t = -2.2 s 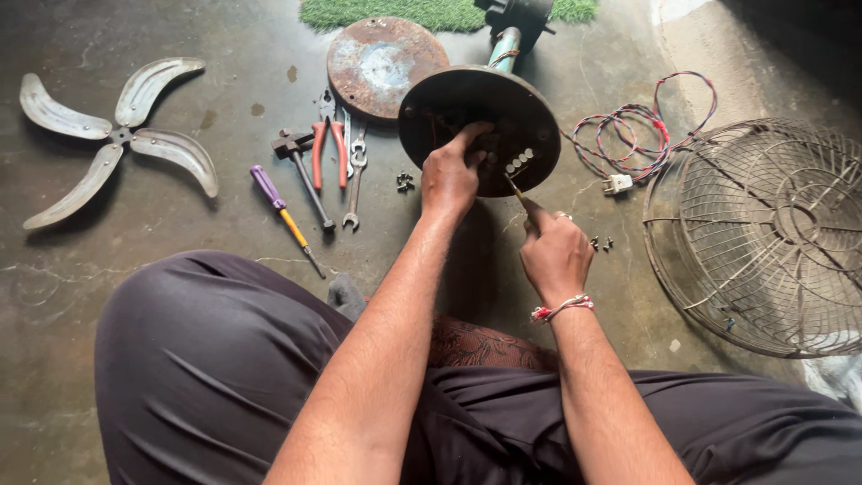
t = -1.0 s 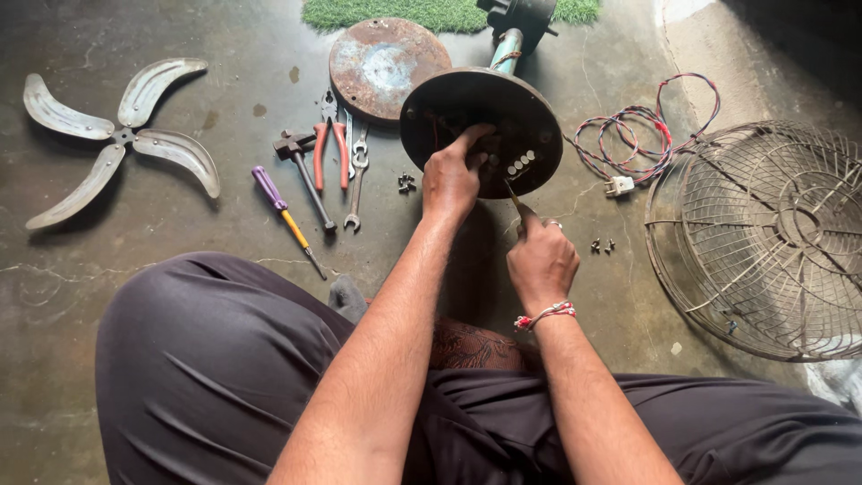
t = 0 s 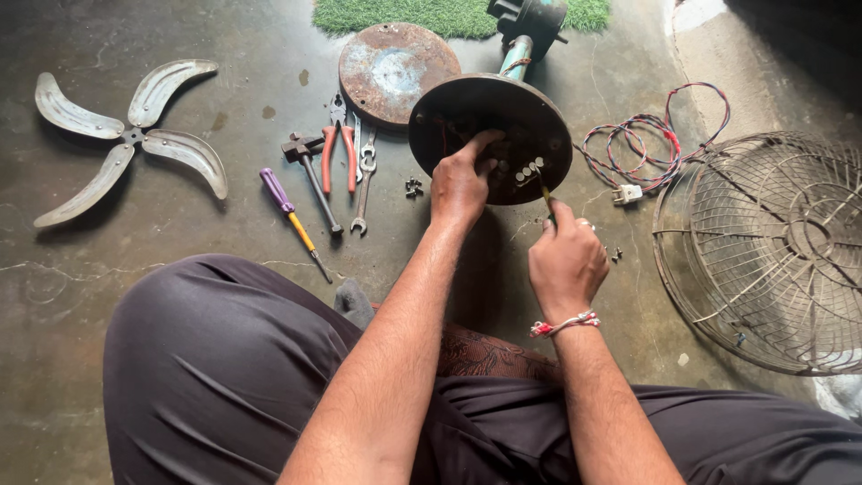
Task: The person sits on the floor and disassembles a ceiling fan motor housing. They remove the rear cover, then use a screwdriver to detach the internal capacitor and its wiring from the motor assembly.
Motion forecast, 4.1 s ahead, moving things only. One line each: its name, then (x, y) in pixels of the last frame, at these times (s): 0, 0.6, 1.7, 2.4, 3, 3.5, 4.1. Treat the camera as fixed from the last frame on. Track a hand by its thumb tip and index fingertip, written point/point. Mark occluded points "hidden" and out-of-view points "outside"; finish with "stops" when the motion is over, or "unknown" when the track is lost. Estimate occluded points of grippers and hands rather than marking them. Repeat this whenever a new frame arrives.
green-handled screwdriver with yellow shaft: (550, 205) (539, 209) (525, 213) (558, 187) (559, 182) (558, 183) (545, 207)
right hand: (547, 223)/(553, 203) (539, 233)/(543, 206) (530, 232)/(526, 208) (558, 183)/(568, 173) (560, 183)/(572, 173) (557, 182)/(573, 174) (558, 209)/(561, 213)

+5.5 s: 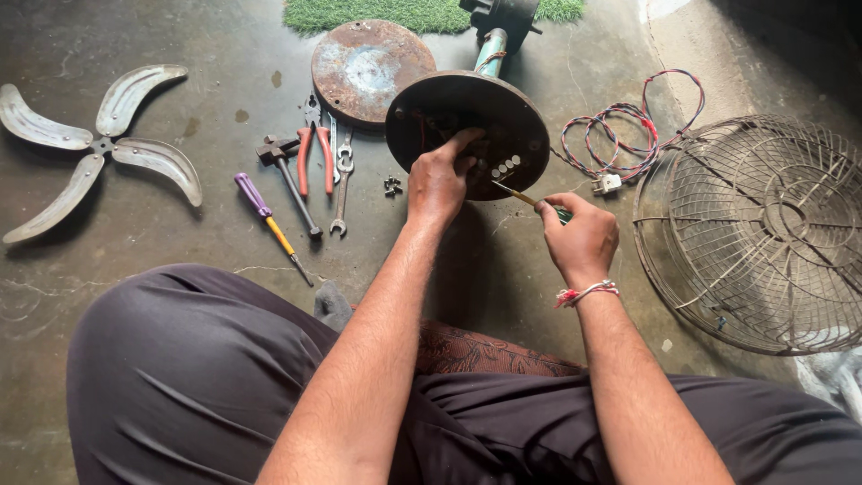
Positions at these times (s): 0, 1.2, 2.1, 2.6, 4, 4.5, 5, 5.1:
right hand: (544, 205)/(551, 201) (529, 199)/(530, 191) (529, 202)/(532, 190) (530, 200)/(531, 189) (538, 207)/(544, 200) (542, 208)/(547, 201) (534, 198)/(540, 188) (525, 201)/(528, 191)

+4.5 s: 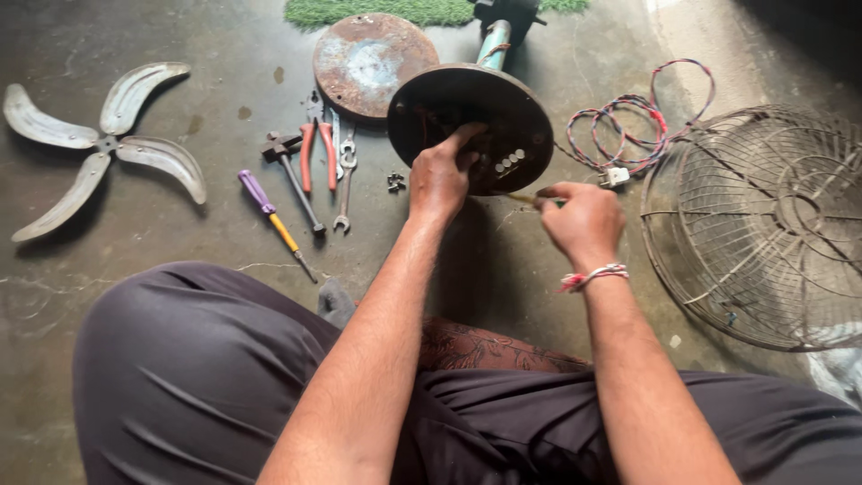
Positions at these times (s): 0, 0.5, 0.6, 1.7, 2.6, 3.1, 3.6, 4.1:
fan body with round black base and teal stem: (474, 108) (475, 110) (477, 108) (465, 101) stops
green-handled screwdriver with yellow shaft: (536, 202) (533, 188) (527, 193) (539, 199) (536, 195) (546, 190) (536, 190) (538, 184)
left hand: (474, 153)/(481, 123) (475, 156)/(481, 124) (475, 153)/(482, 124) (469, 149)/(474, 117) (463, 146)/(468, 115) (457, 141)/(462, 113) (461, 144)/(466, 114) (463, 148)/(466, 119)
right hand: (542, 202)/(546, 194) (533, 192)/(539, 181) (524, 195)/(527, 184) (548, 219)/(544, 222) (544, 211)/(545, 210) (553, 200)/(559, 191) (542, 202)/(546, 181) (546, 204)/(542, 180)

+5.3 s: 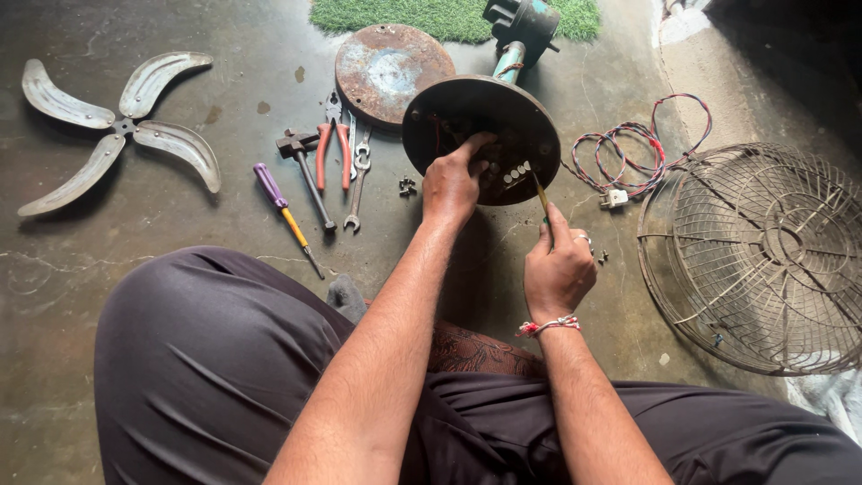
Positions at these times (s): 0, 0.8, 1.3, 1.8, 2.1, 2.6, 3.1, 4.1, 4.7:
fan body with round black base and teal stem: (485, 119) (502, 131) (501, 130) (500, 128) (502, 129) stops
green-handled screwdriver with yellow shaft: (545, 207) (541, 221) (549, 212) (548, 210) (543, 218) (544, 216) (547, 218) (540, 223) (533, 228)
left hand: (482, 162)/(490, 134) (505, 181)/(517, 152) (504, 177)/(514, 148) (499, 174)/(513, 146) (501, 176)/(515, 147) (500, 178)/(514, 148) (503, 179)/(515, 150) (502, 180)/(518, 152) (511, 187)/(522, 154)
right hand: (545, 227)/(553, 203) (540, 240)/(545, 221) (544, 232)/(551, 212) (543, 231)/(550, 208) (540, 239)/(545, 220) (538, 237)/(544, 223) (546, 246)/(550, 224) (539, 247)/(544, 224) (529, 249)/(545, 226)

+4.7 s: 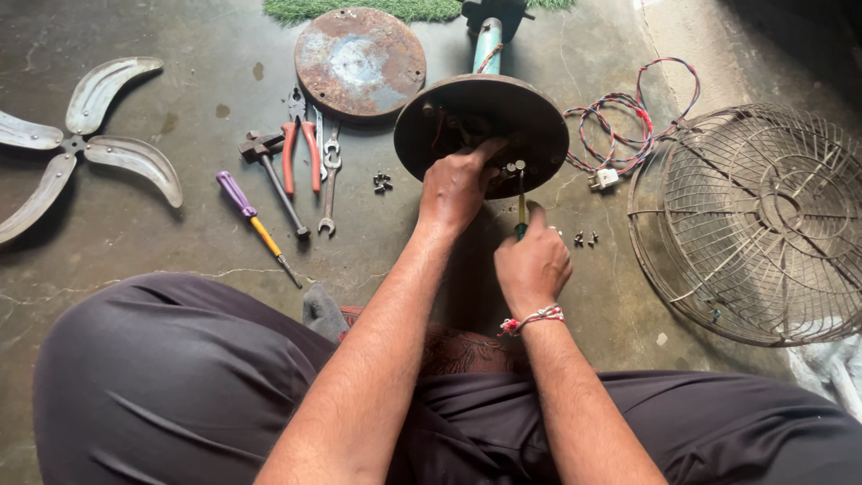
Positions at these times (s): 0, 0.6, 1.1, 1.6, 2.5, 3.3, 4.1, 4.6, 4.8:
green-handled screwdriver with yellow shaft: (521, 214) (504, 212) (505, 213) (511, 213) (513, 214) (499, 223) (500, 223) (510, 218) (508, 213)
right hand: (519, 238)/(535, 211) (491, 219)/(501, 200) (492, 225)/(502, 209) (500, 225)/(506, 207) (502, 227)/(507, 220) (494, 232)/(496, 210) (490, 226)/(493, 208) (522, 234)/(516, 230) (524, 230)/(522, 234)

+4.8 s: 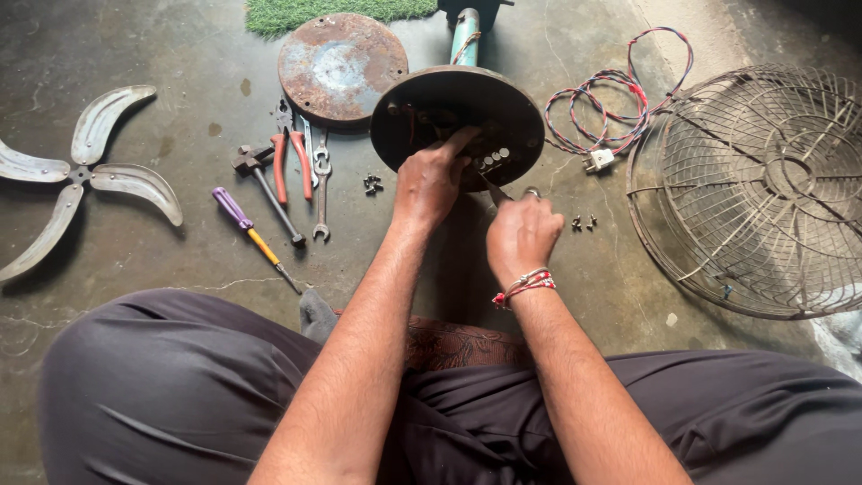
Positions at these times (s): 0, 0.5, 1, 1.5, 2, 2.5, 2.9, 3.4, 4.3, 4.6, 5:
green-handled screwdriver with yellow shaft: (496, 197) (497, 202) (497, 195) (499, 196) (502, 202) (502, 192) (500, 196) (513, 191) (513, 193) (512, 197) (500, 206)
right hand: (513, 211)/(512, 216) (508, 209)/(499, 195) (516, 213)/(508, 205) (517, 214)/(508, 200) (512, 203)/(508, 193) (510, 202)/(504, 188) (511, 206)/(503, 192) (514, 204)/(525, 195) (515, 209)/(523, 208) (515, 212)/(521, 212) (506, 216)/(512, 212)

